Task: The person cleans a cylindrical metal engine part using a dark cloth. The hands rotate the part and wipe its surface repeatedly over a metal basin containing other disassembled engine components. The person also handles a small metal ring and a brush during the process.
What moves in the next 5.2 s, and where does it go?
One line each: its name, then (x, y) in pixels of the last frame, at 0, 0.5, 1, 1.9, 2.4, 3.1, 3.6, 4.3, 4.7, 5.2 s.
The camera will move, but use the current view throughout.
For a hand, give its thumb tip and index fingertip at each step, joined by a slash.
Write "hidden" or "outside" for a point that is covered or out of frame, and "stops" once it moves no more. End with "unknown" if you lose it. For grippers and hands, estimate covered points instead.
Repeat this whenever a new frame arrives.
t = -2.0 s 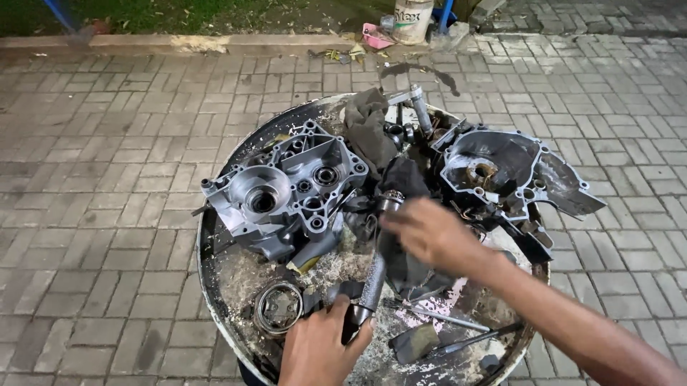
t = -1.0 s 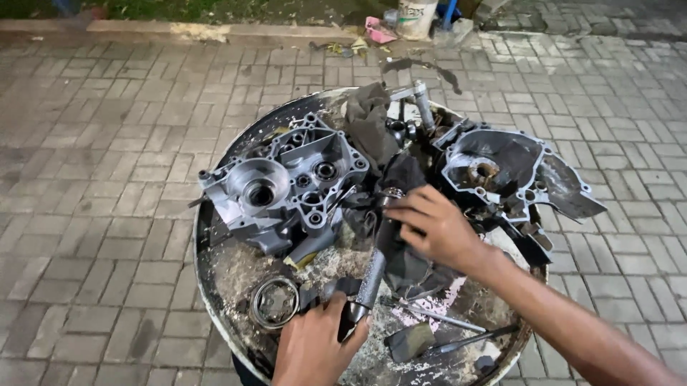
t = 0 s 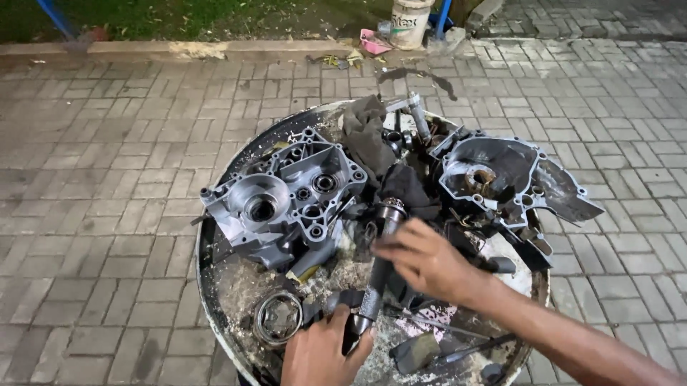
dark folded abrasive cloth: (381, 267) (384, 254) (385, 263) (379, 280) (385, 259) (373, 297) (378, 274) (368, 309) (373, 289) (366, 308)
right hand: (392, 254)/(375, 249) (404, 243)/(375, 242) (404, 252)/(376, 250) (403, 259)/(379, 259) (400, 251)/(377, 249) (394, 274)/(368, 272) (395, 262)/(376, 267) (391, 273)/(365, 292) (396, 271)/(364, 286) (386, 279)/(362, 295)

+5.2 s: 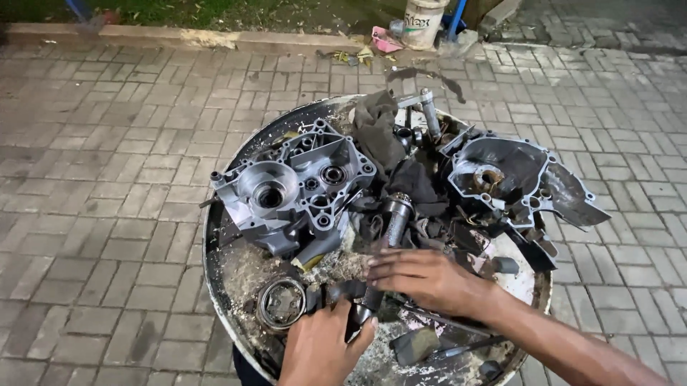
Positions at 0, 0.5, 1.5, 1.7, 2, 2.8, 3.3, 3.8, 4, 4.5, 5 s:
dark folded abrasive cloth: (374, 294) (384, 270) (371, 308) (380, 280) (380, 278) (382, 276) (373, 309) (380, 325) (379, 285) (380, 274) (383, 272)
right hand: (395, 267)/(370, 281) (407, 257)/(378, 264) (392, 280)/(369, 297) (394, 275)/(374, 281) (393, 277)/(378, 282) (384, 277)/(371, 286) (395, 299)/(371, 301) (378, 297)/(370, 306) (396, 278)/(374, 284) (393, 268)/(373, 280) (396, 266)/(373, 281)

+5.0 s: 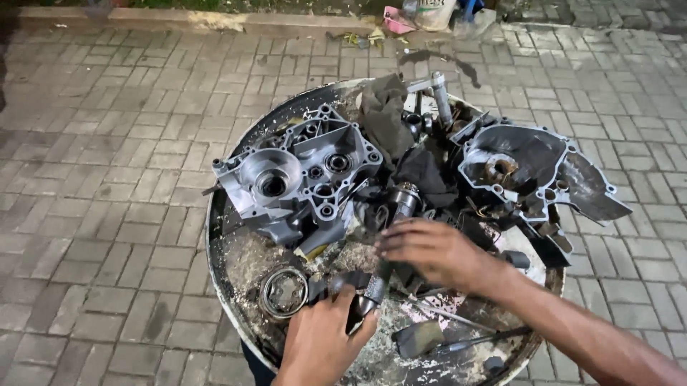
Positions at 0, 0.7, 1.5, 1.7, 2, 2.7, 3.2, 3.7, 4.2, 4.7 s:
dark folded abrasive cloth: (384, 265) (371, 297) (518, 134) (561, 125) (575, 125) (390, 302) (374, 297) (375, 308) (374, 288) (379, 261)
left hand: (374, 313)/(350, 306) (368, 314)/(349, 302) (374, 310)/(349, 293) (375, 312)/(352, 297) (376, 310)/(350, 290) (373, 311)/(347, 288) (372, 310)/(342, 279) (364, 314)/(344, 279) (367, 308)/(349, 289) (368, 314)/(339, 281)
right hand: (399, 259)/(373, 274) (387, 305)/(369, 303) (538, 116)/(500, 123) (596, 105)/(559, 99) (605, 118)/(590, 104) (399, 290)/(384, 288) (397, 292)/(381, 291) (383, 297)/(367, 298) (382, 281)/(371, 281) (383, 272)/(372, 273)

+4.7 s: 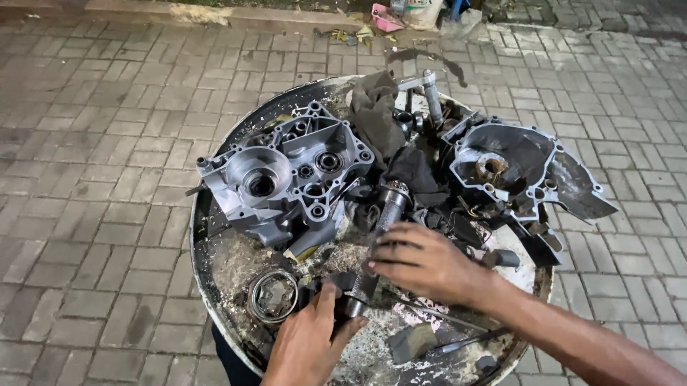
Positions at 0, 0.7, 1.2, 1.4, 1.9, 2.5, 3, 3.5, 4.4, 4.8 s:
dark folded abrasive cloth: (372, 264) (354, 303) (360, 313) (359, 313) (351, 301) (363, 296) (351, 281) (352, 285) (357, 278) (354, 274)
left hand: (361, 318)/(332, 284) (350, 325)/(332, 284) (359, 325)/(335, 290) (350, 329)/(332, 282) (356, 325)/(335, 288) (361, 318)/(332, 284) (358, 314)/(333, 282) (360, 315)/(330, 281) (355, 314)/(343, 309) (359, 315)/(344, 307)
right hand: (376, 275)/(365, 277) (365, 309)/(354, 298) (366, 323)/(362, 305) (369, 324)/(358, 302) (361, 318)/(349, 294) (364, 302)/(368, 298) (356, 289)/(361, 280) (346, 298)/(347, 286) (355, 297)/(336, 264) (349, 291)/(338, 268)

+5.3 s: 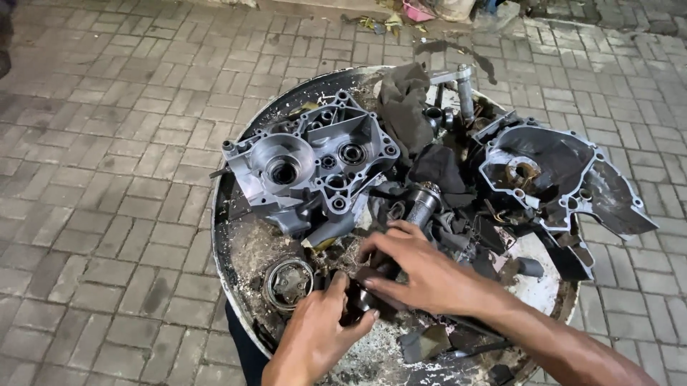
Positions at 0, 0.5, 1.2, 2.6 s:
dark folded abrasive cloth: (378, 270) (382, 269) (382, 276) (406, 243)
left hand: (374, 312)/(354, 300) (374, 309)/(353, 297) (377, 310)/(351, 285) (375, 315)/(354, 300)
right hand: (372, 291)/(360, 262) (373, 289)/(363, 263) (373, 294)/(363, 264) (396, 250)/(400, 215)

